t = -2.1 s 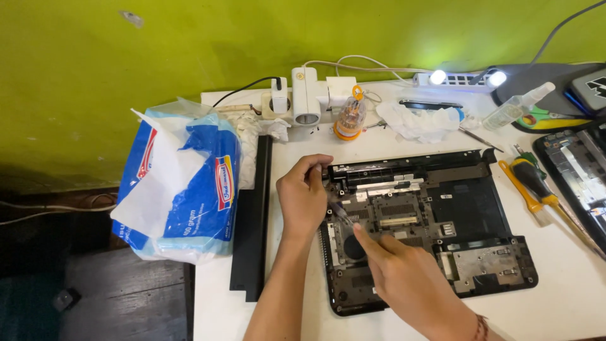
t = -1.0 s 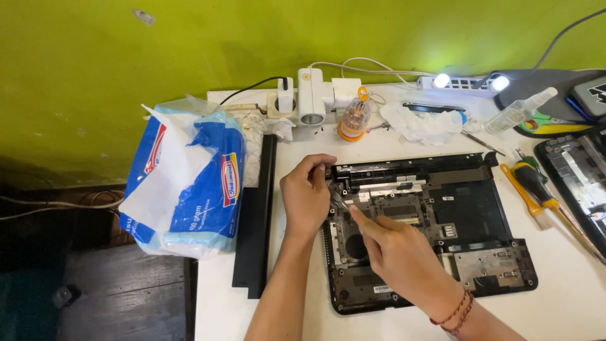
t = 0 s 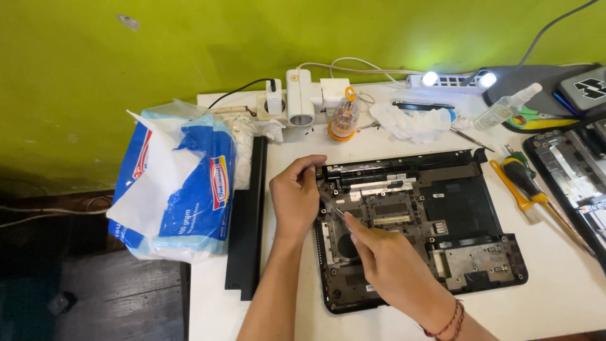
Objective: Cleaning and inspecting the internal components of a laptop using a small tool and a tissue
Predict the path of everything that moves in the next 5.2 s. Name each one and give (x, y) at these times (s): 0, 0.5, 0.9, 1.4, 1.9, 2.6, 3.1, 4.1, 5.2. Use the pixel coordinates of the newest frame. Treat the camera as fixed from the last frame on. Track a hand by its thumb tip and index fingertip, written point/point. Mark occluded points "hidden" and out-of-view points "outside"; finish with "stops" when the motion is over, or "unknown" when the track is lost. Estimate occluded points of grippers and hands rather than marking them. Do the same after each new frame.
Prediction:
clear and blue toothbrush: (342, 215) (351, 224) (355, 231) (351, 228) (347, 220) (355, 241) (358, 245) (378, 217) (386, 197)
right hand: (355, 245)/(344, 211) (365, 255)/(353, 220) (371, 262)/(360, 228) (367, 259)/(355, 226) (364, 250)/(350, 219) (376, 273)/(361, 241) (381, 280)/(363, 247) (421, 240)/(384, 213) (405, 208)/(395, 189)

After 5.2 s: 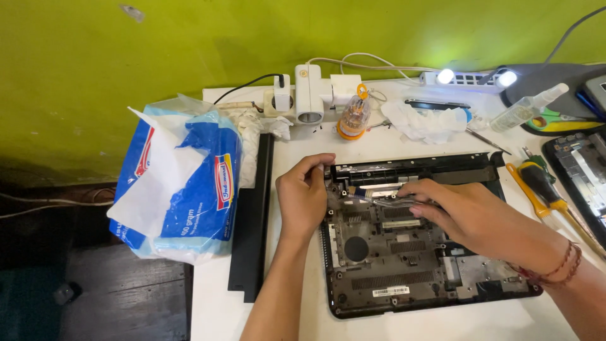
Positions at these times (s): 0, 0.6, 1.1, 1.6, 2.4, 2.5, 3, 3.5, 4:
clear and blue toothbrush: (396, 202) (395, 217) (396, 203) (390, 200) (382, 196) (382, 198) (369, 202) (382, 198) (370, 204)
left hand: (317, 167)/(333, 159) (318, 168)/(334, 158) (316, 169)/(335, 160) (316, 169)/(334, 164) (315, 174)/(337, 169) (317, 173)/(337, 170) (319, 168)/(338, 170) (318, 171)/(336, 158) (320, 170)/(336, 159)
right hand: (416, 214)/(406, 193) (411, 216)/(409, 214) (409, 208)/(416, 202) (403, 205)/(414, 202) (393, 197)/(408, 195) (394, 200)/(409, 198) (386, 200)/(384, 201) (392, 198)/(409, 199) (378, 204)/(391, 205)

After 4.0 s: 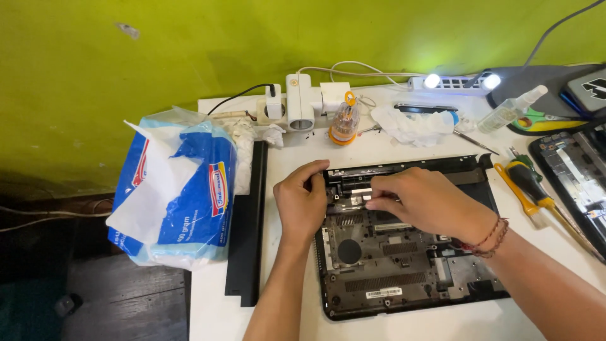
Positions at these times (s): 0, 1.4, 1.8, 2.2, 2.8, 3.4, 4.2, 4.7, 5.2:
clear and blue toothbrush: (362, 207) (380, 203) (366, 214) (380, 224) (368, 226) (363, 234) (371, 222) (368, 253) (371, 260)
left hand: (313, 175)/(328, 164) (315, 173)/(328, 164) (314, 174)/(329, 164) (315, 174)/(330, 164) (314, 173)/(330, 166) (313, 174)/(328, 164) (313, 173)/(328, 162) (340, 174)/(338, 164) (357, 192)/(343, 165)
right hand: (369, 206)/(382, 206) (392, 203)/(405, 203) (377, 213)/(390, 216) (388, 223)/(406, 224) (377, 227)/(399, 228) (373, 234)/(396, 238) (383, 224)/(401, 222) (379, 252)/(379, 245) (382, 260)/(394, 257)

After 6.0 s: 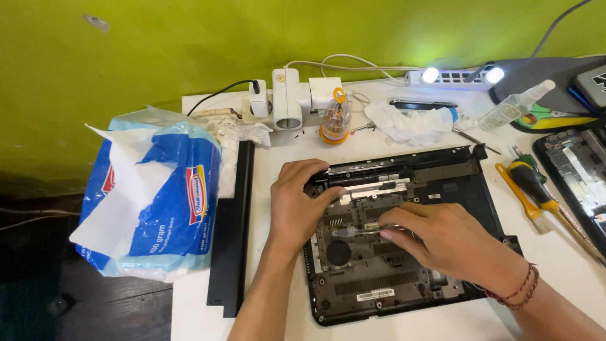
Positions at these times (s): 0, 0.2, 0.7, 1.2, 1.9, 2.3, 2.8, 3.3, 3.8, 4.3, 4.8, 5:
clear and blue toothbrush: (374, 230) (360, 251) (377, 232) (386, 201) (395, 187) (411, 179) (406, 168) (428, 163) (427, 163) (414, 174) (401, 180) (417, 177)
right hand: (386, 235)/(383, 225) (372, 250)/(377, 245) (386, 232)/(393, 231) (397, 201)/(403, 200) (406, 193)/(414, 190) (422, 182)/(420, 183) (417, 175)/(415, 174) (445, 165)/(446, 172) (440, 161)/(445, 174) (425, 175)/(427, 178) (411, 182)/(412, 185) (429, 179)/(432, 181)

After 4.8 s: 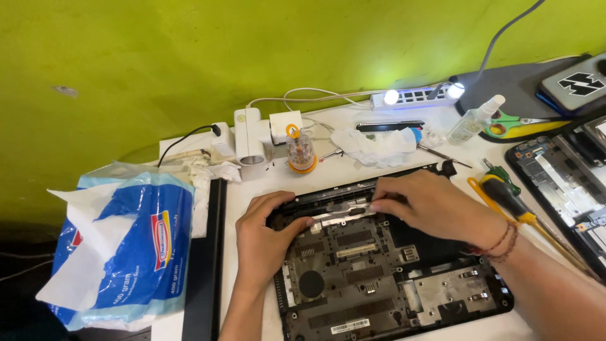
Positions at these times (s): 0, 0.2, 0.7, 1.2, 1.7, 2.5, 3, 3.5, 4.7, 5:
clear and blue toothbrush: (365, 205) (381, 200) (368, 211) (373, 197) (397, 167) (317, 216) (293, 234) (290, 237) (287, 244) (288, 245)
crumpled white tissue: (374, 145) (374, 145) (374, 145) (374, 145) (374, 145) (374, 145) (374, 145) (365, 147) (276, 188) (274, 198)
left hand: (310, 219)/(293, 195) (310, 219)/(293, 195) (310, 219)/(293, 196) (310, 219)/(293, 194) (310, 219)/(293, 196) (310, 220)/(312, 210) (285, 213)/(293, 225) (284, 213)/(292, 228) (283, 211)/(285, 230) (279, 212)/(286, 231)
right hand: (373, 207)/(378, 208) (392, 201)/(397, 202) (375, 211)/(389, 212) (382, 200)/(386, 201) (408, 162)/(422, 188) (327, 227)/(323, 220) (381, 156)/(378, 136) (374, 159)/(376, 147) (278, 179)/(281, 170) (270, 189)/(279, 195)

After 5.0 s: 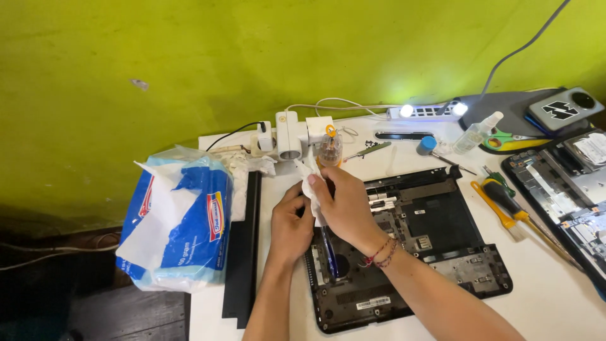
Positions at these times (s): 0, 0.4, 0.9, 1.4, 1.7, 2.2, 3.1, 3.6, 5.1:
clear and blue toothbrush: (322, 227) (321, 228) (317, 229) (318, 227) (315, 226) (309, 222) (367, 182) (397, 153) (375, 167)
crumpled white tissue: (312, 186) (315, 187) (315, 181) (321, 186) (315, 190) (347, 187) (452, 181) (456, 180) (436, 187)
left hand: (315, 198)/(320, 216) (315, 201)/(323, 217) (316, 200)/(320, 216) (318, 200)/(319, 216) (308, 198)/(316, 213) (305, 192)/(314, 214) (364, 154)/(375, 177) (397, 151)/(384, 155) (321, 186)/(321, 177)
right hand: (311, 177)/(315, 184) (317, 168)/(313, 185) (321, 166)/(319, 183) (323, 167)/(315, 183) (315, 169)/(313, 187) (338, 164)/(337, 181) (460, 177)/(448, 157) (470, 205)/(444, 157) (442, 189)/(437, 176)

